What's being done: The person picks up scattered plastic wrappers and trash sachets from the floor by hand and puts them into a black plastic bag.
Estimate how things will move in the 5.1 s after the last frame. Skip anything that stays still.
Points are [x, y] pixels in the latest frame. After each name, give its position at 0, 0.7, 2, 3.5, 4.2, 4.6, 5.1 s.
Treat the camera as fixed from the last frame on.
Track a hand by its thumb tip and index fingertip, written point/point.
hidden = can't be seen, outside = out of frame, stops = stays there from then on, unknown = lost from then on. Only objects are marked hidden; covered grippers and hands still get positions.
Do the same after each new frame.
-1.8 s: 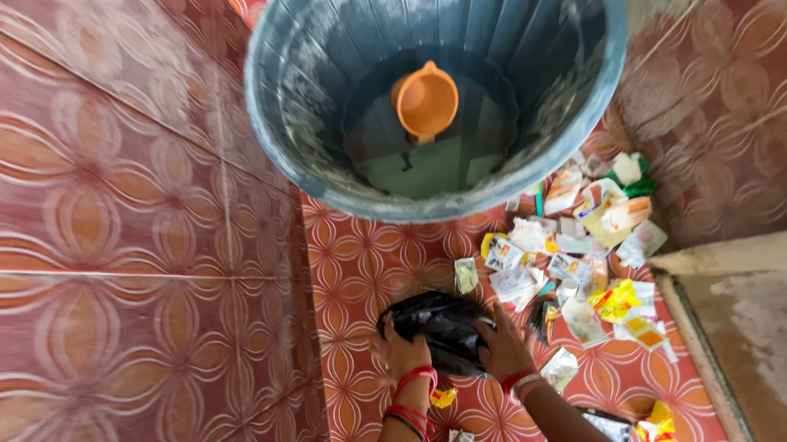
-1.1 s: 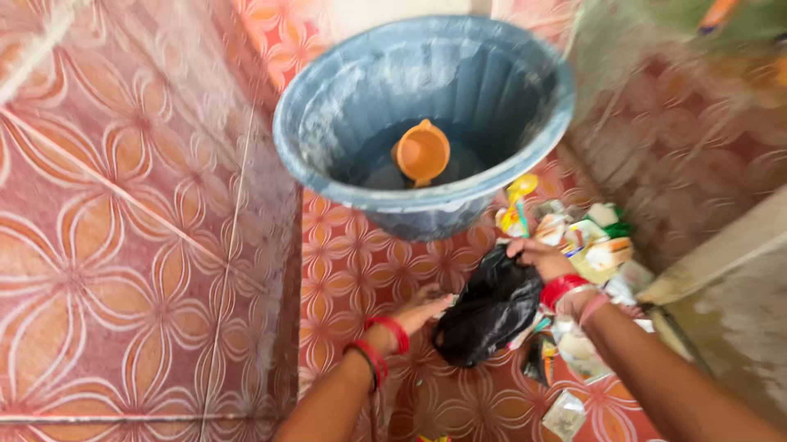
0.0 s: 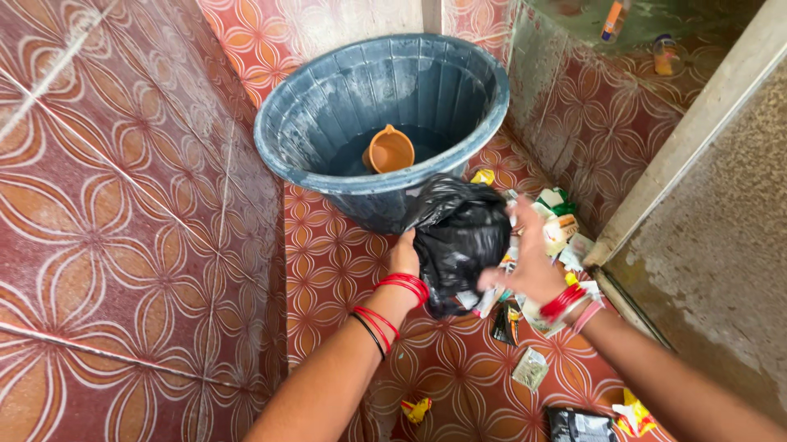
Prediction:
black plastic bag: [459, 243] [479, 265] [477, 301] [453, 279] [373, 287] [425, 284] [489, 290]
small crumpled yellow wrapper: [416, 409] [416, 409] [416, 409] [416, 409] [431, 400] [487, 265] [503, 268]
left hand: [409, 229]/[423, 234] [445, 247]/[442, 241] [475, 304]/[459, 244] [409, 279]/[425, 254] [367, 307]/[349, 249] [418, 303]/[407, 245] [474, 310]/[474, 248]
right hand: [480, 280]/[519, 201] [514, 236]/[509, 232] [513, 255]/[501, 252] [498, 281]/[467, 257] [449, 412]/[431, 406] [486, 282]/[490, 256] [513, 282]/[503, 265]

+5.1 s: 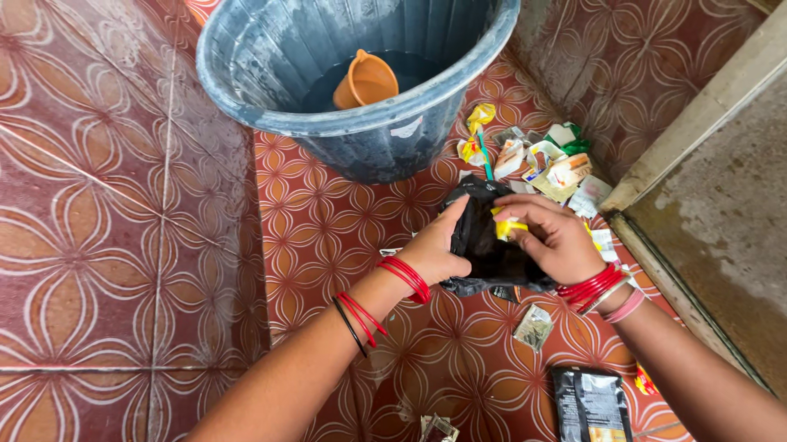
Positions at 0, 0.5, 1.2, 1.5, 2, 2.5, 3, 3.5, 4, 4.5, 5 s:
black plastic bag: [486, 243] [469, 239] [433, 246] [440, 248] [460, 244] [480, 252] [466, 243] [476, 237] [485, 247] [486, 253] [487, 253]
small crumpled yellow wrapper: [508, 223] [426, 266] [426, 266] [426, 266] [426, 266] [426, 266] hidden hidden hidden hidden hidden
white shampoo sachets: [438, 430] [438, 430] [443, 437] [457, 396] [535, 233] [500, 238] [565, 199] [500, 243] [529, 234] [486, 268] [486, 268]
left hand: [469, 267]/[468, 195] [451, 264]/[447, 195] [411, 263]/[399, 201] [415, 264]/[404, 203] [433, 264]/[428, 202] [453, 277]/[455, 205] [434, 264]/[428, 196] [453, 248]/[447, 187] [442, 275]/[436, 204] [465, 283]/[464, 213] [446, 264]/[457, 204]
right hand: [515, 234]/[503, 214] [492, 244]/[485, 225] outside [468, 398]/[455, 396] [554, 249]/[555, 225] [513, 250]/[520, 239] [566, 212]/[567, 202] [512, 248]/[515, 240] [541, 241]/[546, 230] [510, 263]/[503, 238] [549, 251]/[539, 222]

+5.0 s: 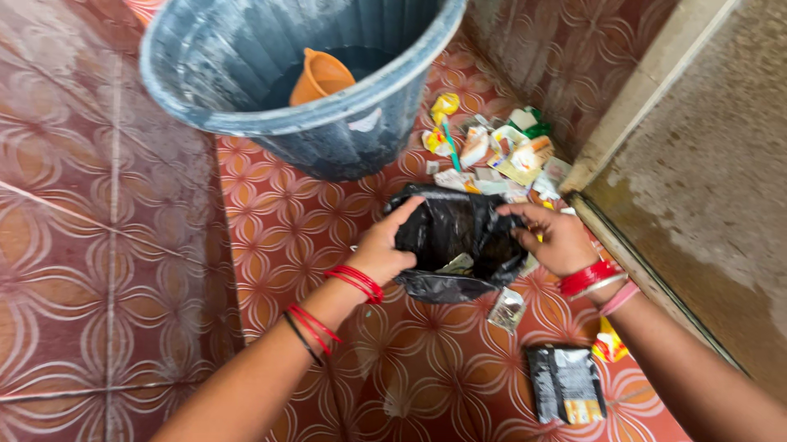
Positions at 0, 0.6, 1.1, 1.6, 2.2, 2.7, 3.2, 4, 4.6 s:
black plastic bag: [453, 246] [513, 256] [490, 255] [471, 252] [481, 266] [455, 263] [453, 264] [440, 276] [441, 278]
yellow and red wrapper: [609, 343] [605, 339] [597, 304] [590, 267] [509, 262] [429, 272] stops
large yellow wrapper with white lining: [541, 223] [541, 223] [541, 223] [541, 223] [541, 223] [541, 223] [541, 223] [507, 192] [541, 196]
left hand: [412, 260]/[419, 198] [494, 271]/[505, 210] [458, 264]/[462, 202] [442, 269]/[442, 202] [463, 287]/[461, 206] [427, 284]/[422, 215] [422, 285]/[411, 216] [409, 295]/[384, 220] [413, 303]/[395, 227]
right hand: [513, 238]/[501, 210] [587, 357]/[573, 322] [568, 336]/[565, 306] [593, 267]/[600, 242] [527, 268]/[528, 244] [559, 264]/[559, 244] [534, 270]/[527, 246] [571, 215]/[544, 199] [532, 223]/[547, 188]

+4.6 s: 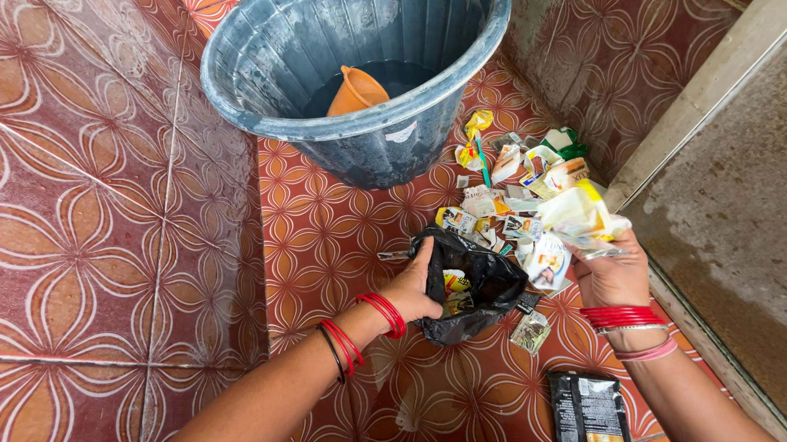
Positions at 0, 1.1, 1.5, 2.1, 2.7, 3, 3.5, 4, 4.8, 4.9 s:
black plastic bag: [471, 289] [473, 290] [463, 294] [466, 290] [464, 284] [461, 281] [455, 280] [459, 277] [466, 280] [468, 283]
large yellow wrapper with white lining: [580, 215] [578, 233] [578, 238] [578, 238] [578, 238] [581, 238] [596, 235] [529, 236] [514, 358] [523, 364]
white and orange printed sachet: [545, 260] [561, 220] [496, 251] hidden hidden hidden hidden hidden hidden hidden
left hand: [441, 311]/[428, 235] [440, 311]/[430, 238] [430, 307]/[433, 236] [436, 309]/[440, 239] [430, 286]/[440, 255] [432, 272]/[436, 250] [415, 274]/[426, 248] [419, 280]/[435, 235] [431, 264]/[445, 241] [423, 262]/[445, 246]
right hand: [570, 241]/[587, 208] [576, 248]/[574, 234] [500, 279]/[504, 267] [497, 312]/[474, 301] [561, 277]/[562, 248] [562, 262]/[575, 238] [610, 241]/[627, 219] [558, 239]/[555, 232] [505, 340]/[482, 288] [510, 342]/[486, 301]

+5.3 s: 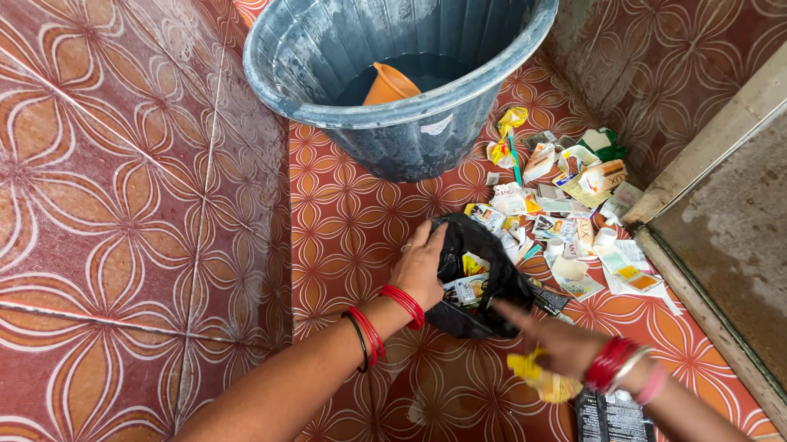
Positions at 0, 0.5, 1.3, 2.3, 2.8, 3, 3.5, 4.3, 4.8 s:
black plastic bag: [476, 280] [483, 292] [483, 272] [480, 280] [457, 249] [459, 251] [445, 244] stops
large yellow wrapper with white lining: [542, 374] [497, 264] [471, 266] stops
black foil packet: [614, 416] [614, 416] [614, 416] [614, 416] [614, 416] [616, 413] [579, 268] [556, 284] [543, 271]
left hand: [431, 284]/[443, 222] [447, 289]/[459, 227] [462, 281]/[470, 265] [455, 287]/[448, 244] [504, 293]/[501, 270] [499, 285]/[495, 270] [533, 273]/[524, 238] [519, 292]/[507, 268] [510, 283]/[507, 268]
right hand: [533, 365]/[494, 302] [518, 280]/[520, 255] [633, 285]/[620, 268] [552, 312]/[544, 278] [606, 414]/[586, 356] [601, 396]/[588, 368] [596, 285]/[589, 264] [577, 293]/[576, 280] [553, 299]/[550, 266]

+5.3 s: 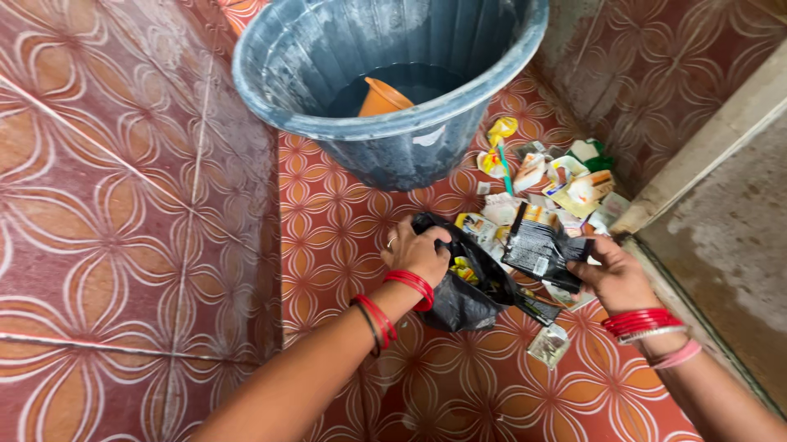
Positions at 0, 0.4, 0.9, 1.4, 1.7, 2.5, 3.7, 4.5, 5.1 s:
black plastic bag: [465, 280] [459, 278] [462, 289] [416, 245] [419, 272] [428, 301] [420, 294] stops
black foil packet: [544, 247] [472, 232] [445, 255] [410, 284] [410, 284] [410, 284] [410, 284] [410, 284] hidden
pale white sachet: hidden hidden hidden [484, 254] [484, 254] [484, 254] [470, 221] hidden hidden
left hand: [444, 252]/[446, 240] [427, 257]/[401, 216] [411, 280]/[442, 255] [379, 247]/[407, 191] [373, 274]/[383, 217] [366, 318]/[416, 266] [378, 283]/[389, 232] [379, 286]/[402, 233] [359, 293]/[406, 274]
right hand: [570, 266]/[569, 246] [506, 247]/[507, 236] [503, 324]/[488, 307] [470, 306]/[451, 278] [494, 284]/[468, 270] [501, 267]/[478, 242] [485, 224]/[487, 223] [476, 249]/[471, 236] [456, 256]/[448, 237]

